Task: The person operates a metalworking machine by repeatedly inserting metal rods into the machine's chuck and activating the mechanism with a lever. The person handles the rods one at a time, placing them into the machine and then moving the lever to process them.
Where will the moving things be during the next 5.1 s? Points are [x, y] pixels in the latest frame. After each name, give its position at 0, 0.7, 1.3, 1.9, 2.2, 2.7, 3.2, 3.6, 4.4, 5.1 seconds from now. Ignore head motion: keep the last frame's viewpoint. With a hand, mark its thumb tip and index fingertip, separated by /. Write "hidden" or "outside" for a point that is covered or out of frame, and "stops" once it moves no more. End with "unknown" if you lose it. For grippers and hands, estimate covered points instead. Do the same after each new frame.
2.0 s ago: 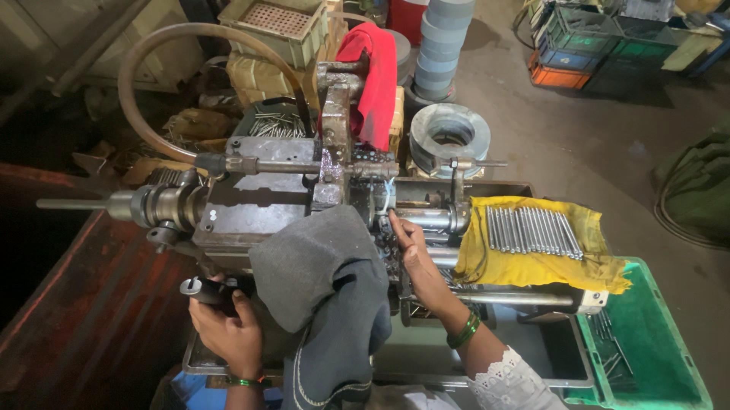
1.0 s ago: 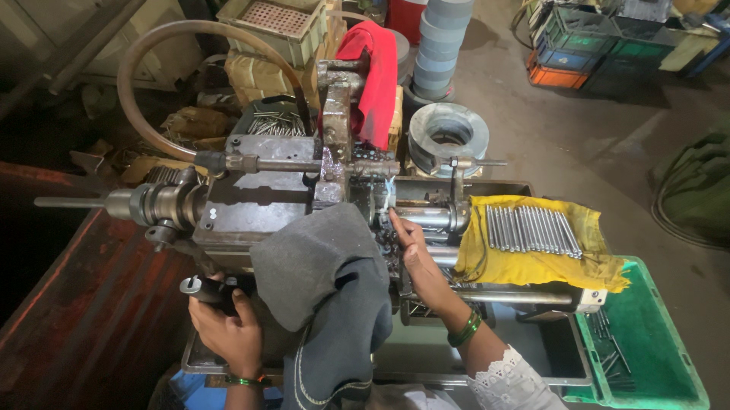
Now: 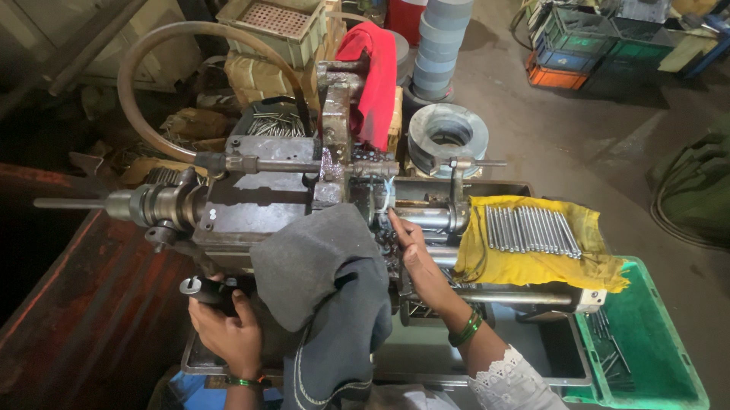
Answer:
steel rod: hidden hidden hidden hidden hidden hidden hidden [495, 217] [434, 213] [431, 215]
right hand: [412, 246]/[390, 213] [413, 246]/[390, 213] [414, 244]/[389, 212] [418, 241]/[396, 214] [483, 216]/[489, 209] [494, 216]/[504, 205] [498, 214]/[511, 207] [488, 216]/[500, 207] [429, 219]/[426, 210] [426, 222]/[423, 211]

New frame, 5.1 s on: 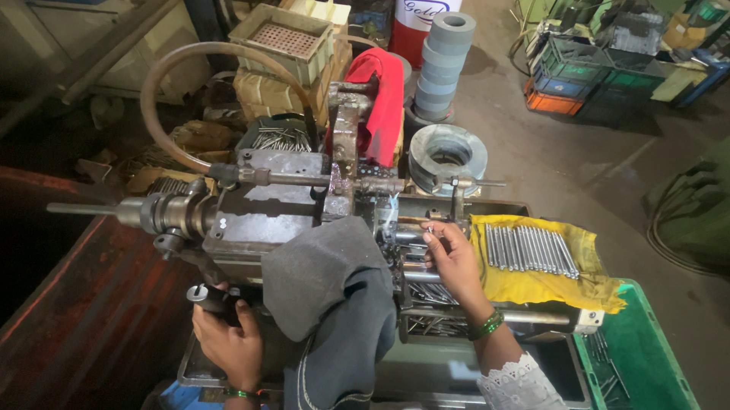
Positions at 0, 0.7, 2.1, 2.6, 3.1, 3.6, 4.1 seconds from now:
steel rod: [431, 231] [432, 229] [432, 228] [433, 229] [432, 230] [418, 229] [390, 224]
right hand: [426, 237]/[424, 227] [429, 236]/[426, 225] [428, 235]/[424, 227] [430, 235]/[424, 228] [427, 236]/[423, 229] [414, 235]/[414, 231] [387, 226]/[395, 236]

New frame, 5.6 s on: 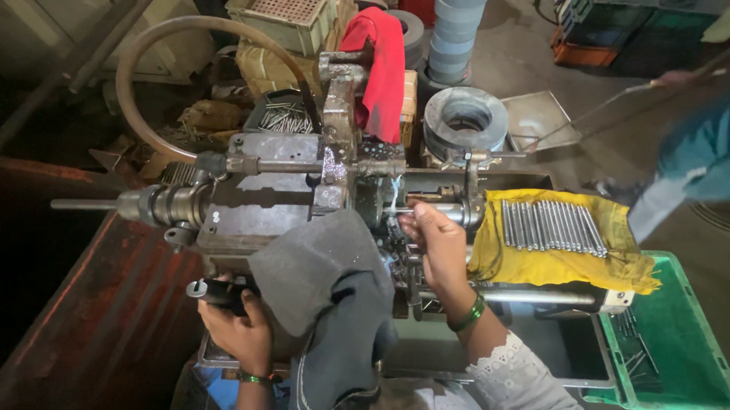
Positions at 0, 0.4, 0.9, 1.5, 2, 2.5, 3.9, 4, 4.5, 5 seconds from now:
left hand: [248, 290]/[224, 277] [250, 285]/[222, 278] [249, 287]/[218, 279] [245, 291]/[214, 289] [247, 292]/[209, 288] [250, 288]/[213, 283] [245, 297]/[209, 288] [248, 296]/[210, 288] [250, 294]/[223, 286] [259, 288]/[223, 282]
right hand: [421, 211]/[412, 203] [418, 222]/[397, 201] [427, 235]/[408, 204] [429, 237]/[404, 202] [428, 238]/[403, 202] [425, 238]/[401, 205] [446, 240]/[437, 212] [479, 220]/[475, 206] [509, 206]/[522, 199] [483, 209]/[490, 191]

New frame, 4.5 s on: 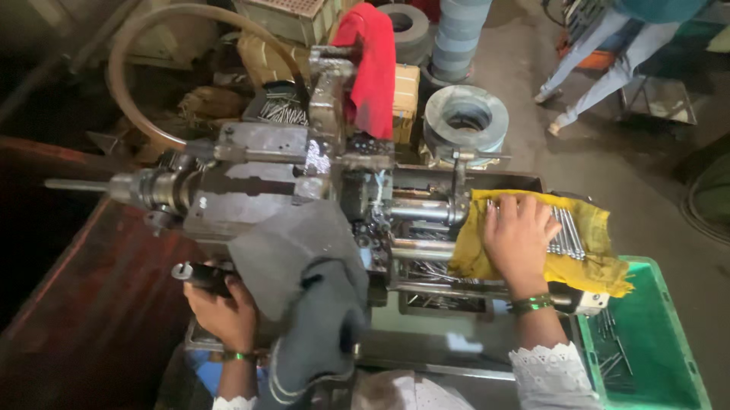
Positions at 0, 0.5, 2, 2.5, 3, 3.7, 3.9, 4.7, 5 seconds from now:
steel rod: hidden [468, 206] [422, 208] [420, 207] [417, 208] [400, 207] [383, 206] stops
right hand: [489, 211]/[503, 205] [461, 211]/[469, 194] [412, 216]/[412, 206] [411, 217]/[410, 208] [408, 217]/[408, 210] [397, 214]/[402, 211] [385, 208]/[391, 211] [390, 207]/[392, 213] [392, 207]/[392, 214]

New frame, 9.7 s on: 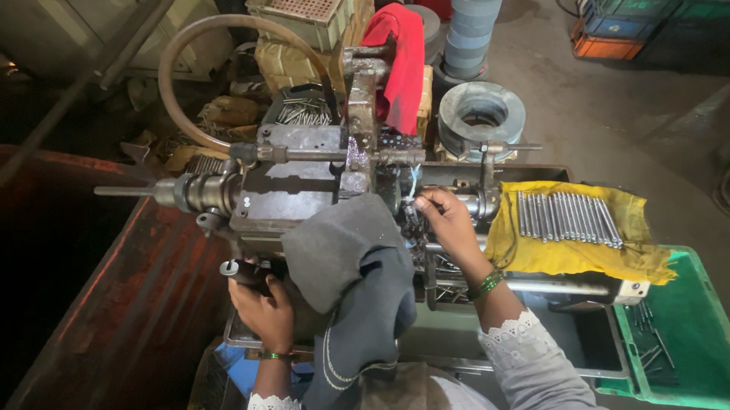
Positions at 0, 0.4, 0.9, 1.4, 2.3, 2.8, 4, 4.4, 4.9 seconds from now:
right hand: [419, 202]/[420, 201] [414, 196]/[419, 201] [433, 198]/[431, 206] [455, 191]/[446, 187] [438, 210]/[415, 193] [441, 224]/[419, 197] stops

